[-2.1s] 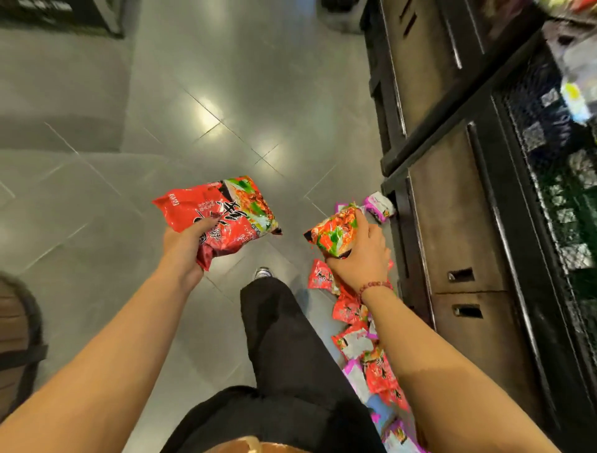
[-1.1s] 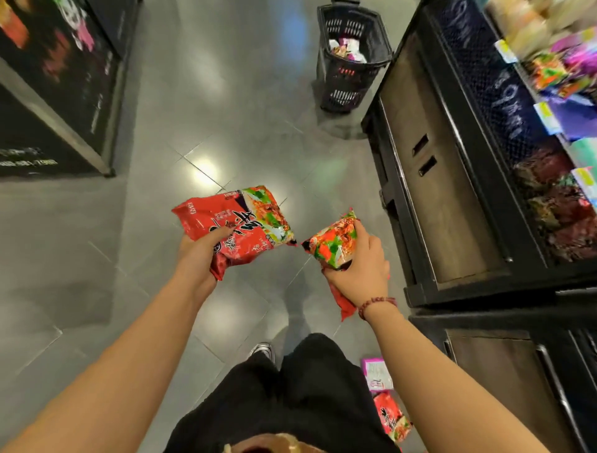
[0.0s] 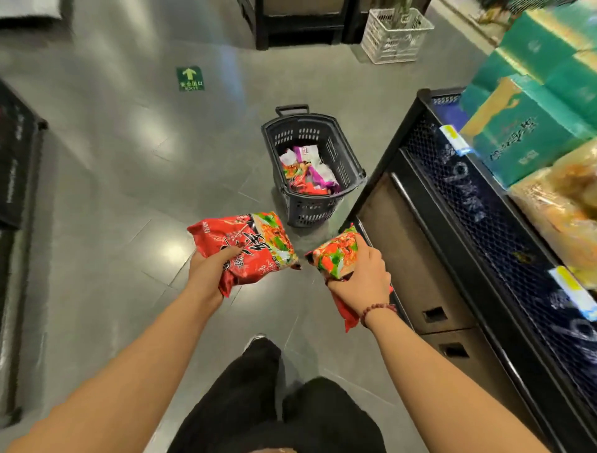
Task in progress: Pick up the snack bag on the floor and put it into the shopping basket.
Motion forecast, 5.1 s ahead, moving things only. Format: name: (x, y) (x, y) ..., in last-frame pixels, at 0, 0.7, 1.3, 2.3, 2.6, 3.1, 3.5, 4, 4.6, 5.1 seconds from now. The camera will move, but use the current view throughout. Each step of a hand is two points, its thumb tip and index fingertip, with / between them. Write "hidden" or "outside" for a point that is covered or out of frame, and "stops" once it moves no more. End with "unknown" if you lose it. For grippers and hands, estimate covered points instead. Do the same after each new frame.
red noodle snack bag: (245, 247) (277, 119) (303, 126) (323, 151) (323, 151) (323, 151) hidden hidden hidden hidden
red noodle snack bag: (340, 261) (343, 128) (341, 126) (335, 137) (343, 125) (356, 146) hidden hidden hidden hidden
left hand: (242, 249)/(233, 237) (278, 116)/(269, 116) (303, 119)/(298, 119) (308, 139)/(315, 137) (331, 139)/(344, 139) (369, 221)/(393, 227) (371, 329)/(398, 350) outside outside outside
right hand: (325, 276)/(357, 232) (332, 145)/(356, 126) (328, 140)/(356, 139) (332, 157)/(347, 158) (338, 159)/(358, 162) (367, 242)/(395, 258) (355, 356)/(375, 392) outside outside unknown

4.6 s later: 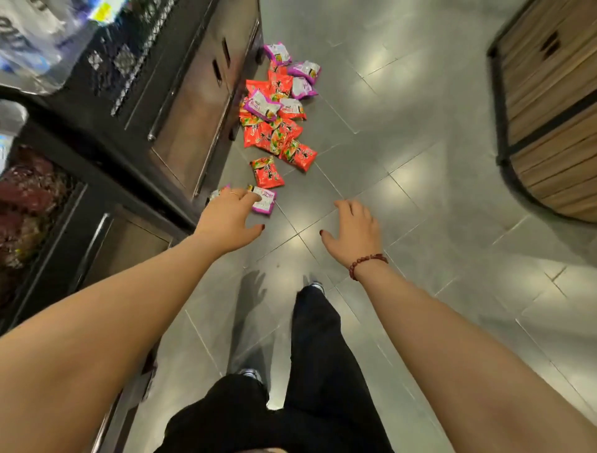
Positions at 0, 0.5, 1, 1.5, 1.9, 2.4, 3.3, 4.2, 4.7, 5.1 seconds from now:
purple and white snack bag: (302, 88) (302, 88) (302, 88) (302, 88) (302, 88) (302, 88) (300, 82) (301, 44) (313, 17) (350, 52)
purple and white snack bag: (305, 70) (305, 70) (305, 70) (305, 70) (305, 70) (305, 70) (301, 68) (301, 28) outside (312, 22)
left hand: (262, 226)/(256, 199) (303, 107)/(296, 87) (314, 8)/outside outside outside outside (308, 85)/(290, 82) (309, 49)/(291, 44) (325, 16)/(306, 19) (362, 47)/(352, 56)
right hand: (323, 229)/(335, 201) (361, 97)/(368, 77) (364, 1)/outside outside outside outside (307, 77)/(298, 64) (311, 36)/(296, 24) outside (333, 23)/(303, 21)

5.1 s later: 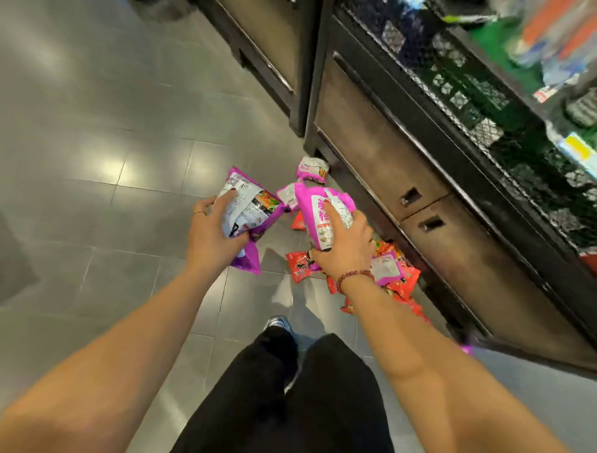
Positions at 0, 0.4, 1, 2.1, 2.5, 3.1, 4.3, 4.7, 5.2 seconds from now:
purple and white snack bag: (249, 211) (153, 160) outside outside outside outside outside outside outside
purple and white snack bag: (325, 215) (244, 146) (156, 10) outside outside outside outside outside outside
left hand: (244, 231)/(233, 192) (153, 177)/(125, 146) (56, 14)/outside outside outside outside outside outside outside
right hand: (313, 249)/(330, 202) (235, 172)/(235, 122) (143, 17)/outside outside outside outside outside outside outside

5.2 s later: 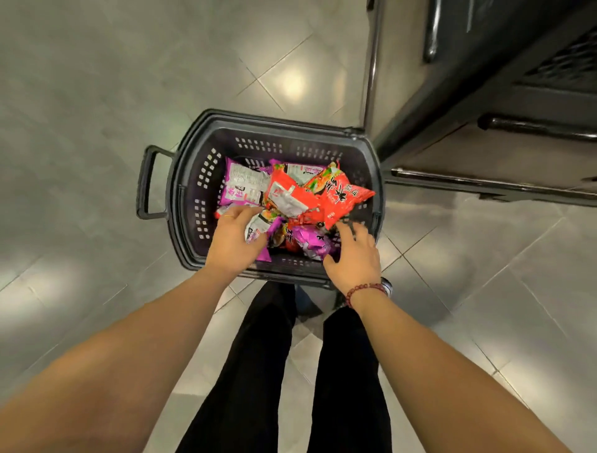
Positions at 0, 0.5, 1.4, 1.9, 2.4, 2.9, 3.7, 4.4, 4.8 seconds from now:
left hand: (264, 236)/(260, 212) (521, 250)/(505, 214) outside outside outside outside outside outside outside
right hand: (329, 254)/(339, 221) (554, 284)/(573, 256) outside outside outside outside outside outside outside

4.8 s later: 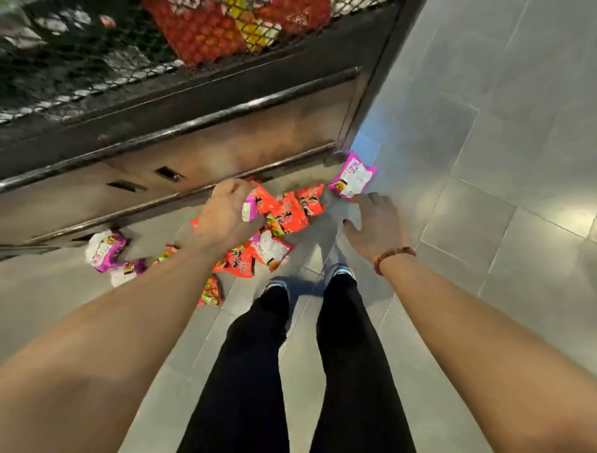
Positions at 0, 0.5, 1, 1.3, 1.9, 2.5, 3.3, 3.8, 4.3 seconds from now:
red noodle snack bag: (285, 215) (285, 215) (293, 212) (291, 214) (251, 232) (81, 421) outside outside outside
red noodle snack bag: (311, 199) (311, 199) (309, 197) (303, 196) (287, 210) (141, 321) outside outside outside
left hand: (262, 216)/(253, 189) (288, 226)/(278, 198) (296, 219)/(287, 192) (287, 211)/(284, 197) (235, 226)/(222, 217) outside outside outside outside
right hand: (350, 222)/(353, 198) (316, 207)/(321, 196) (312, 204)/(314, 206) (312, 200)/(314, 206) (300, 210)/(305, 218) (168, 313)/(171, 332) outside outside outside

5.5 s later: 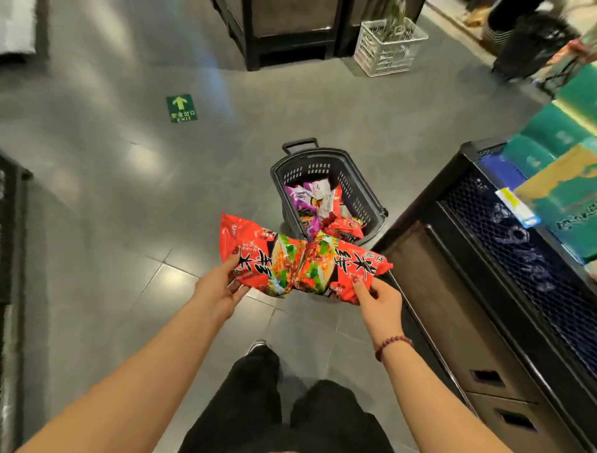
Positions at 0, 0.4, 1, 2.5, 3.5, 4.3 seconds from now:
red noodle snack bag: (261, 256) (283, 200) (322, 148) (329, 168) hidden hidden
red noodle snack bag: (340, 268) (347, 233) (359, 201) (354, 214) (354, 214) hidden
left hand: (244, 256)/(242, 260) (271, 194)/(270, 200) (312, 142)/(312, 145) (321, 170)/(328, 169) (370, 320)/(399, 333) outside
right hand: (355, 277)/(351, 293) (356, 223)/(355, 237) (370, 179)/(371, 190) (346, 193)/(352, 198) (363, 357)/(383, 382) outside

